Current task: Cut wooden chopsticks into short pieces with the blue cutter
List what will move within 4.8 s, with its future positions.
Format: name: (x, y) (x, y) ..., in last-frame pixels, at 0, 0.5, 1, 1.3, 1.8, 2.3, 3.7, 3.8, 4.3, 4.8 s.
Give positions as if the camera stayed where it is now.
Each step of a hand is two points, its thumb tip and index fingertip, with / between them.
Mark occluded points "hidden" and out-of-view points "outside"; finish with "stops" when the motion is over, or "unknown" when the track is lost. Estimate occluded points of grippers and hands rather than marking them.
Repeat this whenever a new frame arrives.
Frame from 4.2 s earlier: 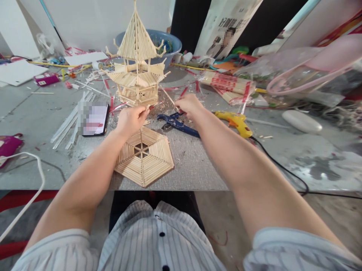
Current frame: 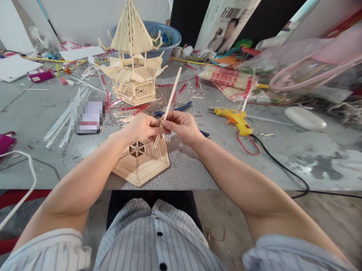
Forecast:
long wooden chopstick: (170, 103) (185, 97) (182, 98) stops
short chopstick piece: (158, 135) (123, 101) (128, 113) (129, 111) (128, 111) (128, 109) (130, 111) (130, 111) hidden hidden
left hand: (170, 133)/(163, 137) (123, 108)/(126, 109) (122, 117)/(128, 116) (122, 115)/(126, 112) (120, 115)/(120, 115) (119, 113)/(120, 114) (128, 119)/(127, 121) (130, 123)/(127, 125) (128, 117)/(127, 117) (128, 119)/(129, 122)
right hand: (160, 124)/(161, 124) (170, 110)/(173, 113) (167, 112)/(170, 115) (167, 113)/(170, 115) (167, 115)/(169, 115) (169, 112)/(172, 114) stops

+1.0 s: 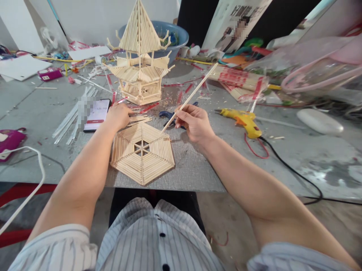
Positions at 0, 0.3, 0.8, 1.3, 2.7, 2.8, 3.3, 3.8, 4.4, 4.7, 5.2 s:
left hand: (127, 116)/(134, 115) (127, 114)/(131, 111) (125, 114)/(125, 114) (124, 111)/(125, 113) (133, 117)/(132, 120) (135, 121)/(132, 123) (133, 116)/(133, 116) (134, 118)/(134, 121) (137, 123)/(135, 124) (139, 127)/(136, 124) (130, 116)/(133, 118)

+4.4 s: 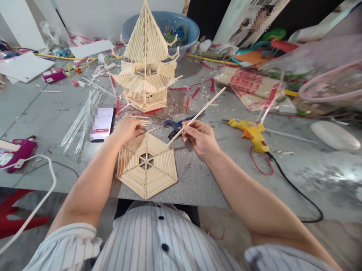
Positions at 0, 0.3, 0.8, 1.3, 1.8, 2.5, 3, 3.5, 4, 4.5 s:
hexagonal chopstick panel: (147, 163) (148, 166) (148, 166) (148, 166) (149, 164) (142, 145) (152, 159) stops
long wooden chopstick: (197, 116) (196, 116) (197, 116) (197, 116) (201, 115) (206, 115) (205, 115) (200, 116) (162, 107) (147, 98)
left hand: (142, 131)/(140, 131) (143, 135)/(141, 132) (135, 124)/(138, 125) (149, 148)/(143, 142) (151, 140)/(148, 132) (136, 117)/(137, 120) (150, 134)/(148, 131) (170, 135)/(170, 137) (163, 128)/(162, 133) (156, 119)/(154, 124)
right hand: (182, 128)/(184, 128) (182, 128)/(183, 128) (182, 128)/(184, 128) (183, 127)/(184, 128) (189, 123)/(190, 124) (201, 115)/(201, 122) (200, 116)/(199, 121) (180, 130)/(180, 131) (180, 130)/(180, 126) (196, 141)/(196, 139)

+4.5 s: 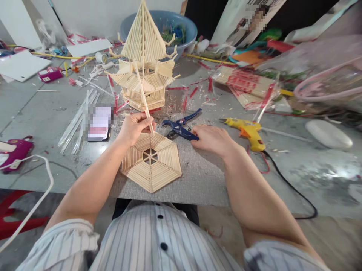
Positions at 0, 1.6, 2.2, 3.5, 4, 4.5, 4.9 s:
blue cutter: (180, 129) (199, 107) (207, 106) (176, 126) (173, 127) stops
long wooden chopstick: (144, 98) hidden (166, 107) (177, 105) (181, 107) stops
right hand: (194, 140)/(193, 138) (192, 127)/(189, 120) (192, 131)/(182, 121) (179, 137)/(178, 118) (175, 138)/(177, 120) (175, 138)/(177, 123) (176, 138)/(179, 125)

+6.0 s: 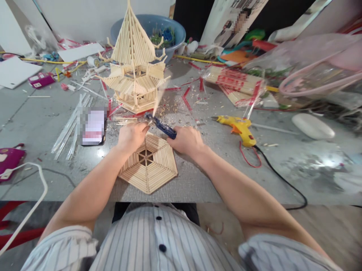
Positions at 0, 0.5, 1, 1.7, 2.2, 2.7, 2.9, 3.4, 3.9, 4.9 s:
plastic pack of chopsticks: (233, 80) (233, 80) (233, 80) (233, 80) (233, 80) (233, 80) (232, 78) (230, 74) (219, 80) (178, 106)
left hand: (147, 127)/(146, 131) (141, 128)/(142, 133) (137, 127)/(139, 128) (131, 125)/(136, 123) (129, 125)/(135, 123) (130, 123)/(134, 121) (132, 122)/(137, 122) (135, 123)/(140, 123) (145, 110)/(148, 106) (172, 121)/(171, 109)
right hand: (168, 137)/(172, 136) (176, 135)/(180, 132) (176, 136)/(180, 130) (168, 136)/(180, 127) (164, 135)/(177, 121) (204, 90)/(210, 82) unknown

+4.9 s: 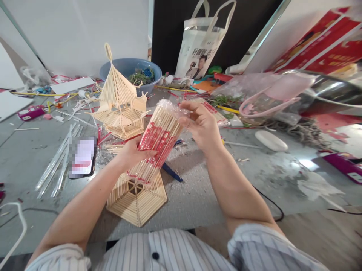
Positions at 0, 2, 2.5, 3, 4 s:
plastic pack of chopsticks: (158, 142) (166, 151) (134, 118) (120, 129) (124, 125)
right hand: (176, 116)/(176, 105) (192, 112)/(196, 113) (163, 133)/(149, 134) (156, 143)/(145, 134) (166, 124)/(168, 128)

